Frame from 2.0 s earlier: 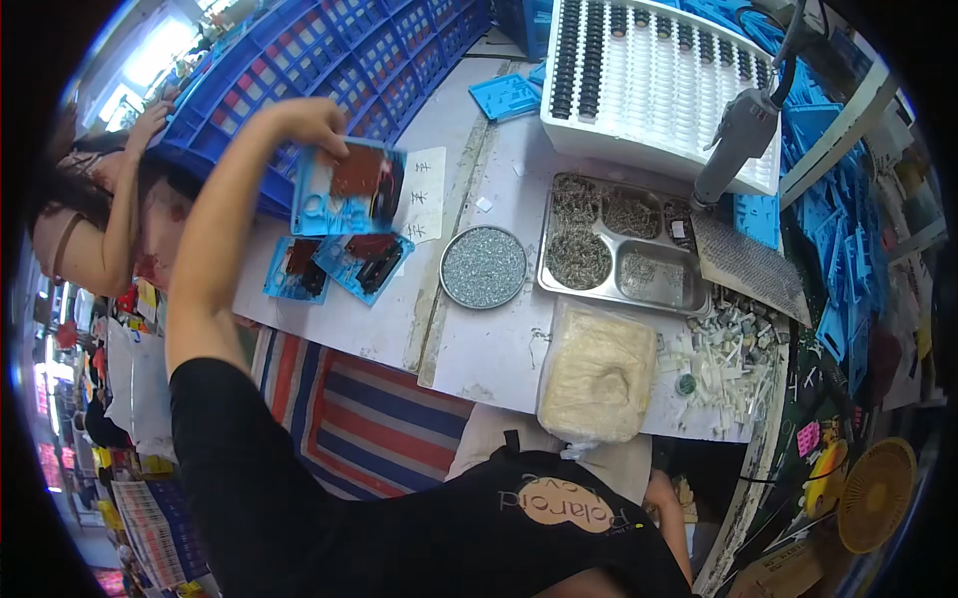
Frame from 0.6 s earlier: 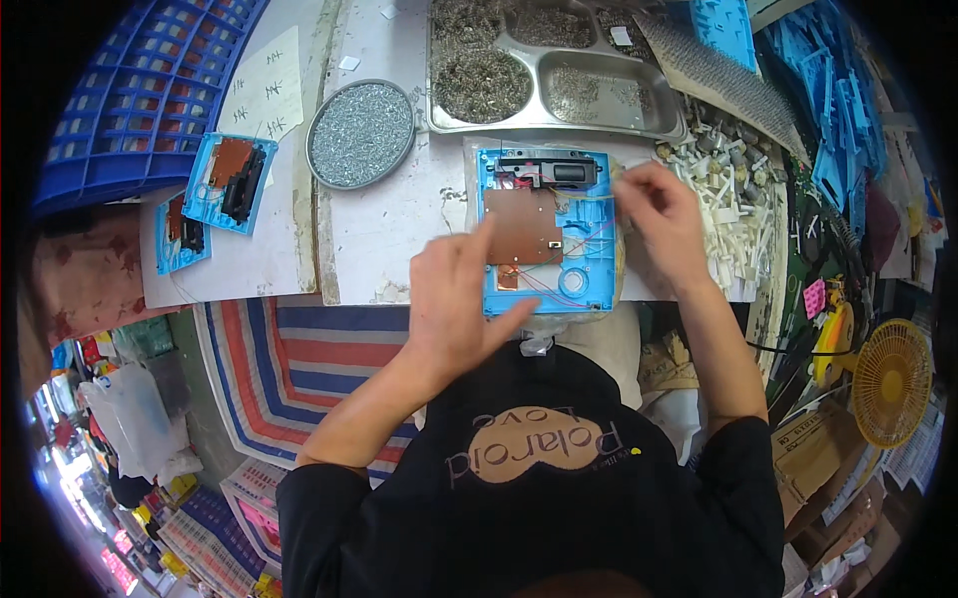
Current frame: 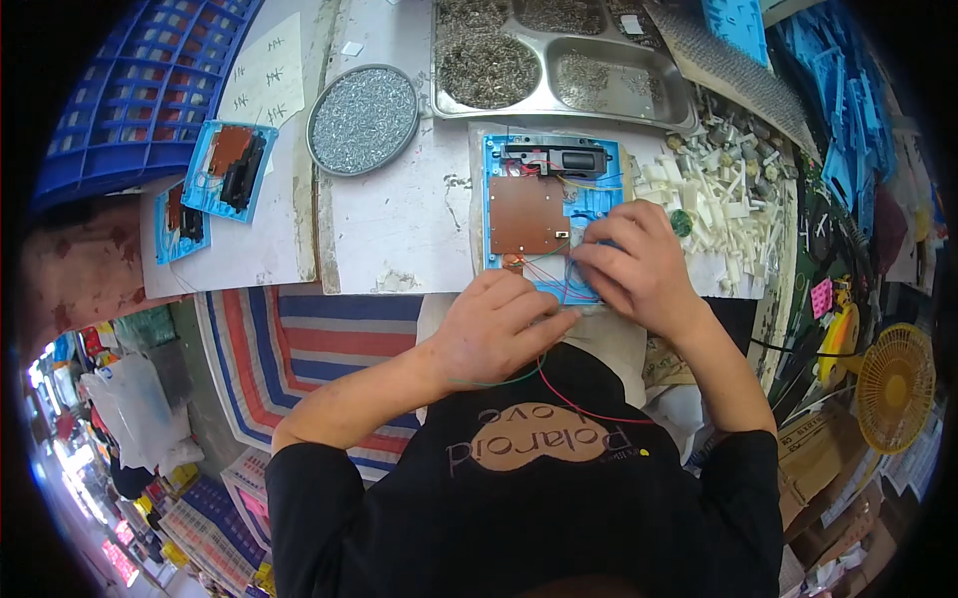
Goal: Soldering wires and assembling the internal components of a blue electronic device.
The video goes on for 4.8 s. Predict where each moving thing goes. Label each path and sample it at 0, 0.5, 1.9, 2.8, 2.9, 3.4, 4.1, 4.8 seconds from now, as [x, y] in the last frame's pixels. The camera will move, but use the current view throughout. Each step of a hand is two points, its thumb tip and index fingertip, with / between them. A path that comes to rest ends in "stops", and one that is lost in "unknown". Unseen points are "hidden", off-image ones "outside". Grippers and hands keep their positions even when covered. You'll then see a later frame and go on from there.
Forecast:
left hand: [548, 336]/[574, 319] [530, 329]/[551, 316] [495, 315]/[503, 299] [487, 312]/[499, 296] [485, 313]/[497, 297] [473, 317]/[486, 303] [485, 317]/[516, 294] [488, 315]/[516, 296]
right hand: [589, 268]/[572, 241] [583, 267]/[571, 249] [587, 291]/[591, 259] [667, 279]/[670, 259] [679, 281]/[682, 262] [801, 91]/[800, 90] [612, 277]/[606, 250] unknown

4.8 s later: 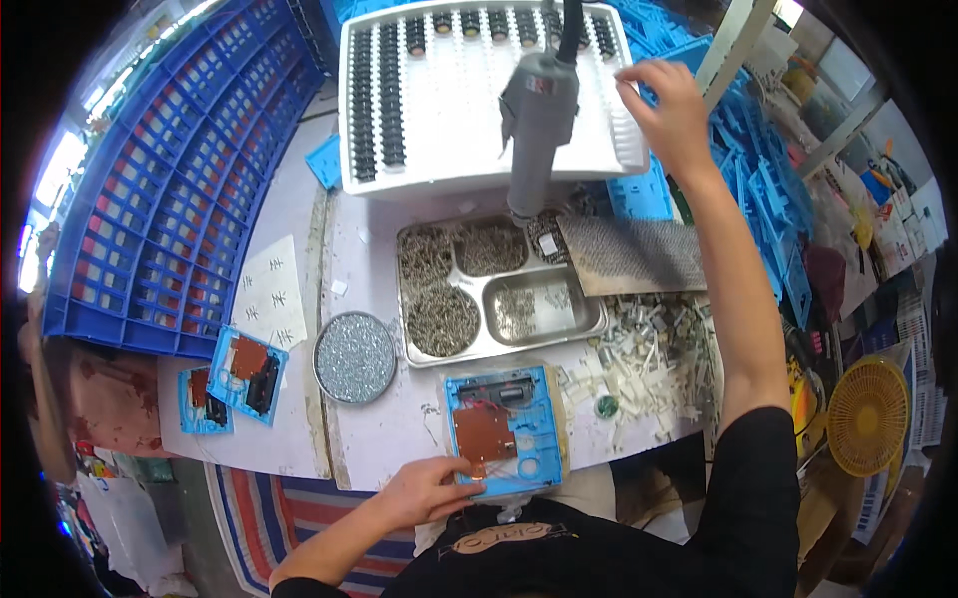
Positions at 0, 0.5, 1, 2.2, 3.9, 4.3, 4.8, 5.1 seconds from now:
blue device casing with circuit board: [503, 431] [502, 432] [502, 427] [500, 425] [477, 417] [479, 413] [499, 432] [499, 432]
small round black speaker: hidden hidden [645, 222] [529, 465] stops
left hand: [467, 501]/[484, 486] [465, 500]/[483, 486] [464, 499]/[482, 484] [460, 499]/[478, 485] [436, 481]/[453, 467] [432, 474]/[450, 462] [455, 501]/[473, 480] [596, 563]/[599, 558]
right hand: [624, 85]/[624, 76] [602, 46]/[610, 42] [655, 241]/[647, 225] [613, 587]/[607, 578] outside stops

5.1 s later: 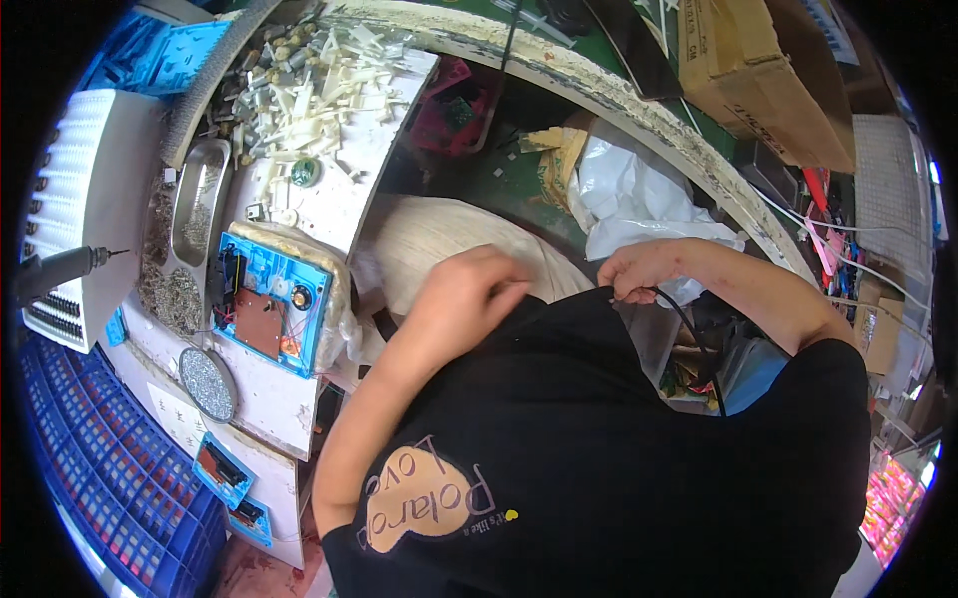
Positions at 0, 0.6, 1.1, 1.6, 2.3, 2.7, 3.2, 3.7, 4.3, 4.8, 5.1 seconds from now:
blue device casing with circuit board: hidden hidden [245, 546] [245, 546] [235, 508] [240, 505] [239, 504] [248, 482] [254, 483] [271, 462] [272, 457]
left hand: [520, 290]/[518, 280] [603, 296]/[599, 288] [536, 287]/[524, 255] [329, 358]/[315, 369] [276, 502]/[276, 515] [261, 443]/[245, 446] [261, 444]/[253, 447] [276, 441]/[260, 445] [281, 469]/[283, 463] [318, 443]/[308, 432] [320, 440]/[309, 430]
right hand: [620, 302]/[615, 304] [632, 313]/[610, 293] [601, 243]/[578, 219] [317, 219]/[304, 223] [278, 268]/[266, 283] [290, 248]/[273, 265] [287, 264]/[276, 274] [222, 420]/[215, 396] [231, 442]/[228, 439] [248, 403]/[241, 408] [257, 399]/[250, 403]

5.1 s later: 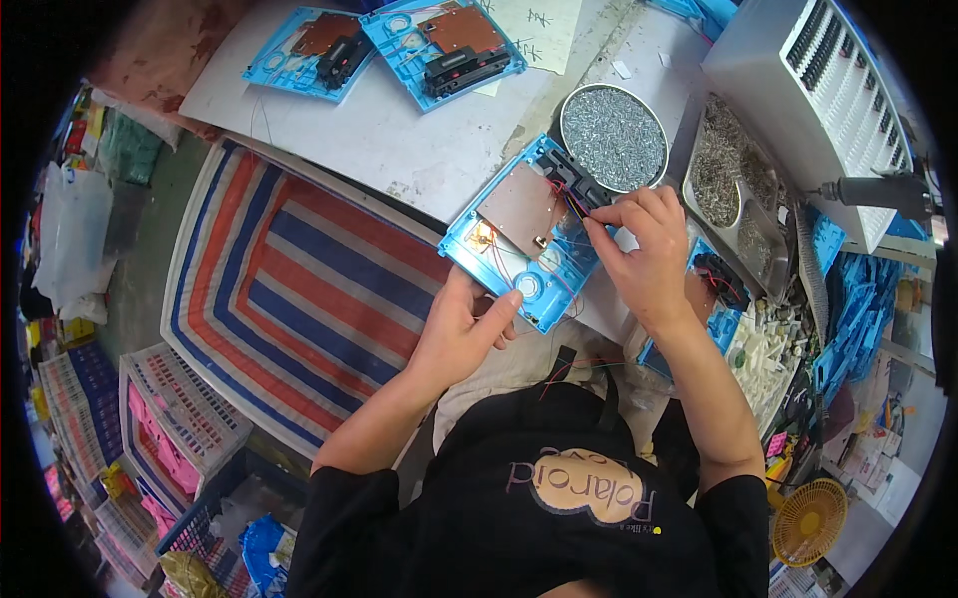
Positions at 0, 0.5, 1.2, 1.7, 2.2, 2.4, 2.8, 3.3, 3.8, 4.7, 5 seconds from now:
blue device casing with circuit board: [708, 308] [708, 308] [708, 308] [708, 308] [708, 308] [708, 308] [692, 318] [685, 314] [679, 313] [667, 312] [696, 317]
blue device casing with circuit board: [530, 232] [530, 232] [532, 232] [508, 206] [478, 49] [523, 59] stops
left hand: [512, 295]/[497, 254] [512, 295]/[500, 265] [511, 294]/[499, 262] [479, 271]/[470, 230] [404, 97]/[404, 95] [506, 230]/[505, 214] [599, 365]/[593, 357] [582, 373]/[583, 368] [570, 379]/[576, 374] [603, 365]/[623, 353] [666, 387]/[689, 374]
right hand: [593, 226]/[600, 221] [602, 231]/[604, 224] [618, 221]/[615, 213] [608, 217]/[606, 199] [777, 339]/[781, 329] [741, 373]/[745, 365] [676, 376]/[686, 365] [623, 368]/[645, 356] [622, 371]/[644, 360] [758, 340]/[758, 339] [759, 367]/[767, 358]

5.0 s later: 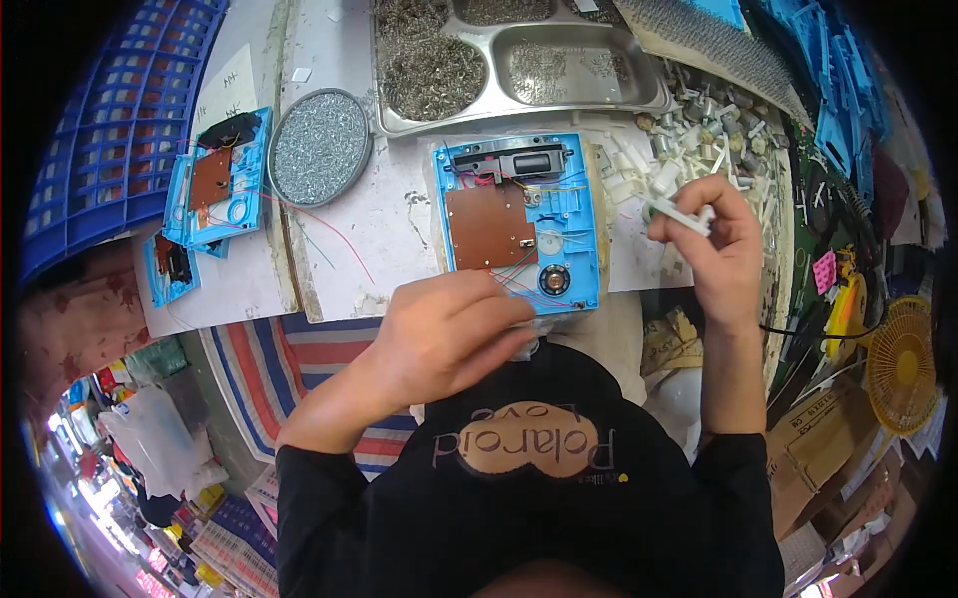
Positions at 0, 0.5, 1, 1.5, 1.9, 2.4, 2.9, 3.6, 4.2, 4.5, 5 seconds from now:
white plastic plunger button: [683, 215] [670, 297] [731, 241] [609, 296] [596, 309] [691, 274] [664, 256] [566, 247] [562, 240] [569, 243] [569, 243]
small metal spring: hidden hidden hidden [559, 291] [570, 306] [652, 268] [625, 241] [540, 243] hidden hidden hidden
left hand: [515, 331]/[521, 308] [528, 60]/[523, 54] [589, 53]/[590, 35] [542, 291]/[564, 287] [558, 293]/[577, 299] [558, 242]/[553, 225] [564, 243]/[560, 230] [530, 211]/[528, 209] [529, 223]/[525, 208] [540, 284]/[552, 256] [523, 276]/[539, 251]
right hand: [675, 217]/[680, 197] [672, 314]/[669, 295] [721, 264]/[734, 230] [619, 318]/[623, 285] [620, 325]/[615, 311] [690, 295]/[687, 259] [665, 271]/[669, 239] [594, 260]/[588, 234] [596, 269]/[586, 245] [707, 269]/[709, 251] [780, 156]/[784, 142]

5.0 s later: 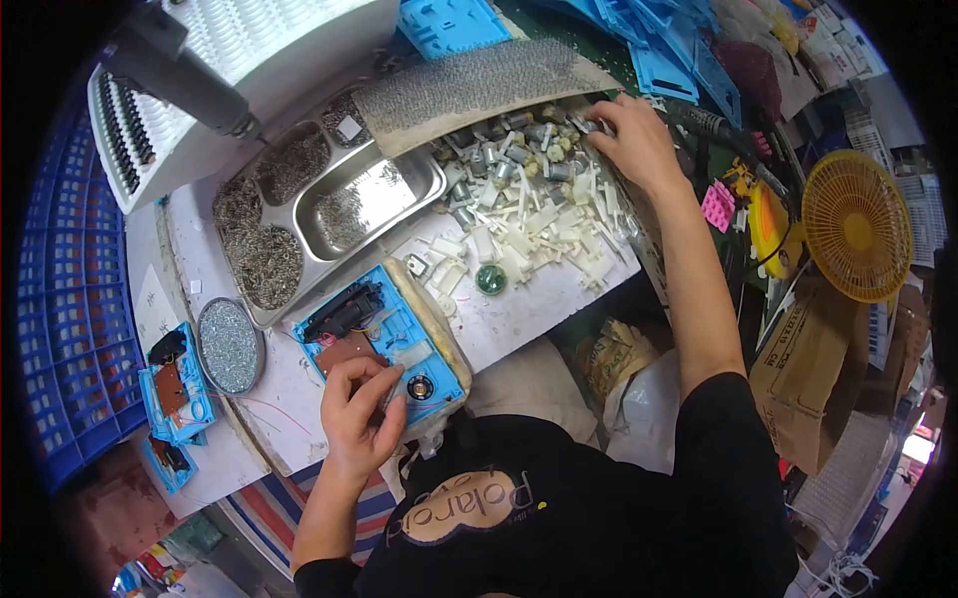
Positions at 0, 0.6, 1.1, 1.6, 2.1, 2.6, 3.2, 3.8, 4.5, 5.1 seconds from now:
small silver motor: [590, 126] [473, 358] [526, 309] [577, 267] [545, 286] [548, 284] [468, 138] [550, 265] [539, 247] [500, 265]
grey sheet of adhesive pads: [482, 87] [482, 87] [482, 87] [472, 86] [465, 93] [443, 73] [430, 68] [448, 64] [464, 74] [442, 95]
left hand: [396, 395]/[394, 372] [463, 383]/[447, 374] [459, 142]/[447, 131] [381, 134]/[346, 134] [374, 158]/[338, 142] [367, 155]/[327, 145] [364, 136]/[344, 139] [421, 110]/[411, 107] [419, 94]/[411, 95] [429, 385]/[429, 366]
right hand: [598, 133]/[596, 115] [488, 378]/[474, 341] [531, 337]/[502, 294] [573, 294]/[558, 247] [546, 313]/[526, 266] [548, 310]/[530, 266] [479, 154]/[460, 122] [555, 286]/[536, 248] [546, 272]/[525, 228] [516, 271]/[485, 247]

